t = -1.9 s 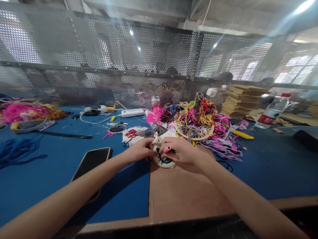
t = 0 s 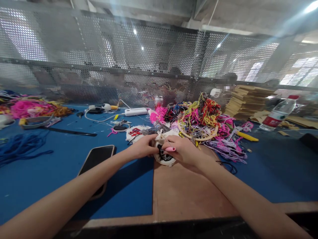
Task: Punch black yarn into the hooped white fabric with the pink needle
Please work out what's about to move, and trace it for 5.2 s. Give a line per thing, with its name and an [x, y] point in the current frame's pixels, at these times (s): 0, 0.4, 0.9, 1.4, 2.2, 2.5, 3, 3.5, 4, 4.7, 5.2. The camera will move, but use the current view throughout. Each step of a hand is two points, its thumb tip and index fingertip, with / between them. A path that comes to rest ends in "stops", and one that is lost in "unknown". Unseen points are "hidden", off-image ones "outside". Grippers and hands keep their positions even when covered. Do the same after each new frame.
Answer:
pink punch needle: [169, 149] [169, 143] [173, 137] [169, 144] [171, 136] [172, 134] [169, 138] [169, 143] [174, 131] [172, 137] [175, 146]
right hand: [166, 150]/[166, 153] [167, 149]/[166, 149] [168, 143]/[168, 145] [167, 149]/[168, 150] [166, 144]/[165, 143] [167, 141]/[167, 143] [167, 144]/[167, 145] [166, 149]/[170, 148] [169, 138]/[169, 139] [168, 145]/[168, 144] [170, 146]/[168, 149]

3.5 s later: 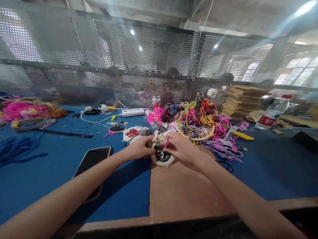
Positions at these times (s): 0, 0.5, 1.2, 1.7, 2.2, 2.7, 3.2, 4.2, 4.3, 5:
pink punch needle: [166, 144] [171, 131] [168, 138] [171, 146] [170, 131] [169, 134] [166, 146] [167, 136] [167, 138] [170, 132]
right hand: [163, 149]/[166, 149] [165, 139]/[166, 140] [165, 145]/[164, 145] [167, 147]/[164, 150] [166, 140]/[166, 141] [166, 142]/[165, 142] [164, 147]/[166, 149] [164, 142]/[163, 143] [164, 144]/[165, 144] [165, 140]/[164, 139]

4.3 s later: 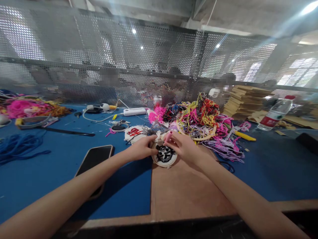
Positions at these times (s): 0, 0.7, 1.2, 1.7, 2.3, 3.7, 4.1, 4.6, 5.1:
pink punch needle: [168, 137] [172, 131] [173, 131] [168, 141] [173, 131] [169, 136] [171, 135] [173, 135] [168, 141]
left hand: [157, 152]/[160, 146] [157, 152]/[160, 146] [158, 152]/[162, 145] [158, 152]/[160, 147] [158, 153]/[162, 145] [164, 153]/[164, 147] [162, 156]/[168, 143] stops
right hand: [166, 144]/[167, 143] [166, 139]/[166, 139] [168, 137]/[167, 138] [165, 145]/[166, 145] [166, 139]/[169, 141] [165, 144]/[164, 146] [165, 142]/[162, 143] [167, 141]/[164, 142] [165, 146]/[165, 148]

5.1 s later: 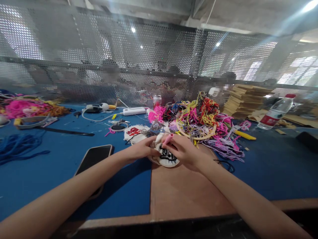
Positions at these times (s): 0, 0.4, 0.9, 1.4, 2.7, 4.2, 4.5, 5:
pink punch needle: [167, 140] [168, 148] [171, 134] [173, 133] [171, 133] [169, 147] [168, 138] [173, 133]
right hand: [164, 145]/[164, 147] [164, 147]/[162, 150] [165, 142]/[162, 142] [167, 140]/[165, 143] [165, 141]/[164, 143] [166, 146]/[167, 146] [164, 144]/[163, 144] [167, 140]/[164, 140]

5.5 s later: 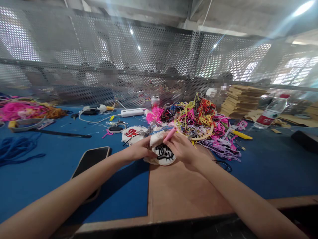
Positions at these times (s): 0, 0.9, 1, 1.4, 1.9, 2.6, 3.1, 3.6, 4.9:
pink punch needle: [169, 135] [170, 130] [170, 130] [174, 127] [173, 127] [166, 137] [164, 145] [170, 133] [168, 137]
right hand: [164, 141]/[161, 142] [164, 140]/[164, 141] [164, 140]/[164, 141] [167, 137]/[166, 138] [167, 137]/[167, 138] [161, 146]/[162, 145] [162, 150]/[165, 149] [165, 141]/[163, 142] [163, 143]/[163, 142]

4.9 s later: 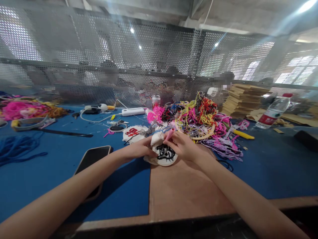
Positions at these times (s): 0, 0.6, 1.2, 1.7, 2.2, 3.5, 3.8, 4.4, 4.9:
pink punch needle: [169, 136] [166, 141] [174, 127] [171, 129] [166, 140] [163, 143] [165, 138] [172, 129] [172, 133]
left hand: [158, 157]/[166, 140] [159, 156]/[165, 140] [158, 157]/[166, 138] [159, 156]/[166, 138] [158, 156]/[165, 141] [162, 152]/[162, 150] stops
right hand: [164, 142]/[164, 141] [163, 144]/[162, 142] [169, 134]/[168, 136] [167, 138]/[165, 138] [163, 144]/[164, 145] [162, 148]/[163, 146] [162, 146]/[163, 146] [166, 138]/[165, 139] [167, 140]/[165, 143]

